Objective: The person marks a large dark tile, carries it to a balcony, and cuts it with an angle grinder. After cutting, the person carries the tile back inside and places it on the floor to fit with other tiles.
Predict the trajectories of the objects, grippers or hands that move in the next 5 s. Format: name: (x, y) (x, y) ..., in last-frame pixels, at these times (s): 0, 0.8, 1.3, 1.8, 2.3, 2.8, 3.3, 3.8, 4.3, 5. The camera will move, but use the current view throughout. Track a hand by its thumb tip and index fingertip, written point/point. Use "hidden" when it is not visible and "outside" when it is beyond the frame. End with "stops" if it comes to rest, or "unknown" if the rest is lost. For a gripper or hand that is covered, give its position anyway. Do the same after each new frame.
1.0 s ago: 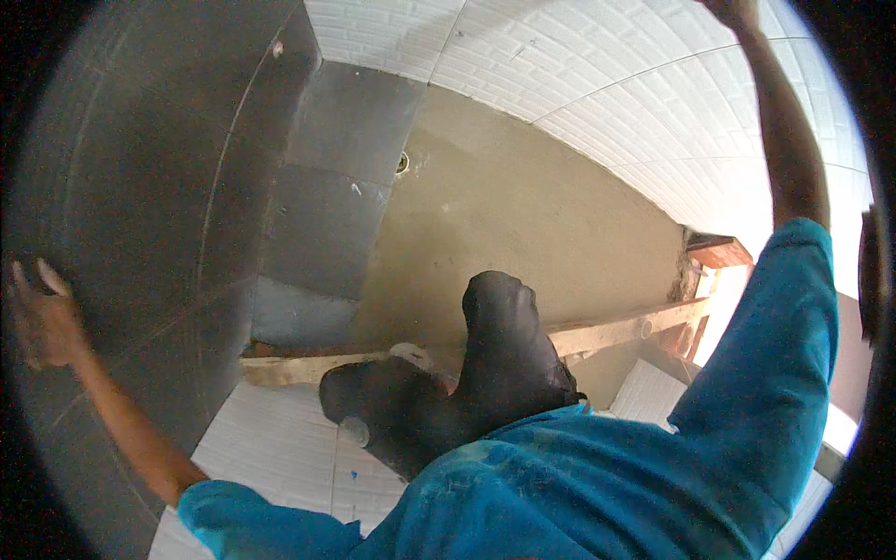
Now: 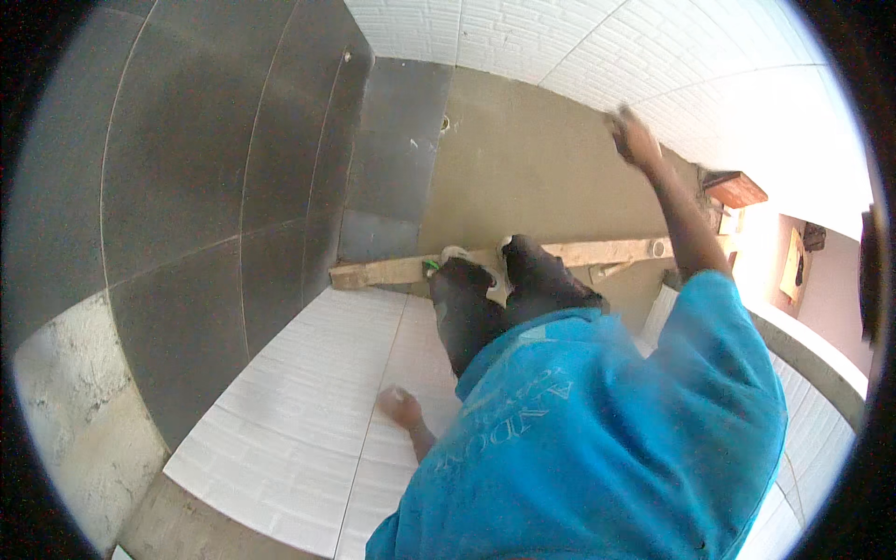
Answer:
left hand: (397, 386)/(390, 385) (381, 330)/(377, 331) (461, 252)/(448, 251) (566, 192)/(548, 188) (763, 117)/(754, 104) (856, 201)/(856, 197) unknown
right hand: (618, 131)/(612, 117) (631, 416)/(630, 416) (626, 423)/(627, 423) (620, 425)/(621, 425) (595, 427)/(592, 426) (754, 357)/(753, 357) (791, 311)/(789, 310) (795, 315)/(792, 315) (798, 328)/(794, 330) (777, 338)/(775, 340)

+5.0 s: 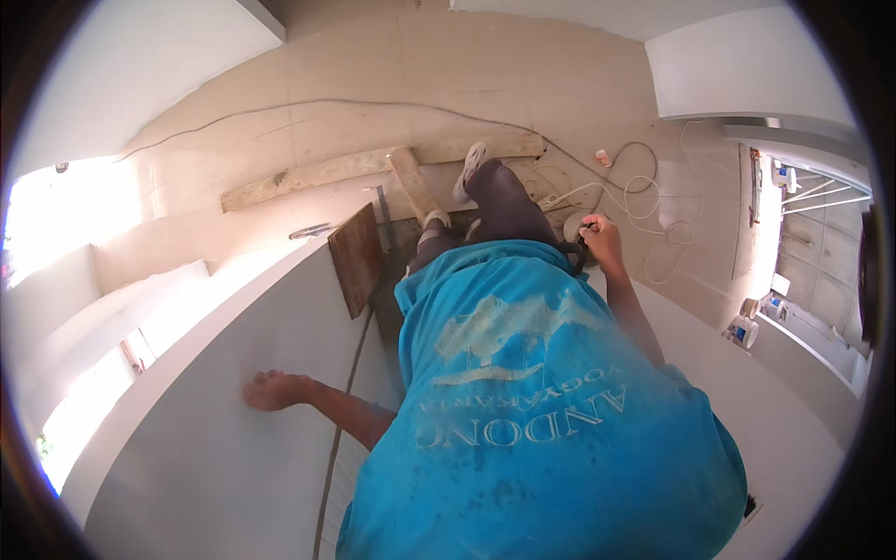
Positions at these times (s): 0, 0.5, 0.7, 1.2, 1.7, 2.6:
left hand: (245, 384)/(250, 375) (365, 49)/(358, 57) outside (678, 48)/(674, 71) outside (600, 10)/(591, 6)
right hand: (583, 229)/(586, 223) (568, 190)/(567, 191) (596, 138)/(598, 137) (602, 111)/(608, 112) (465, 163)/(457, 172) (580, 144)/(579, 149)

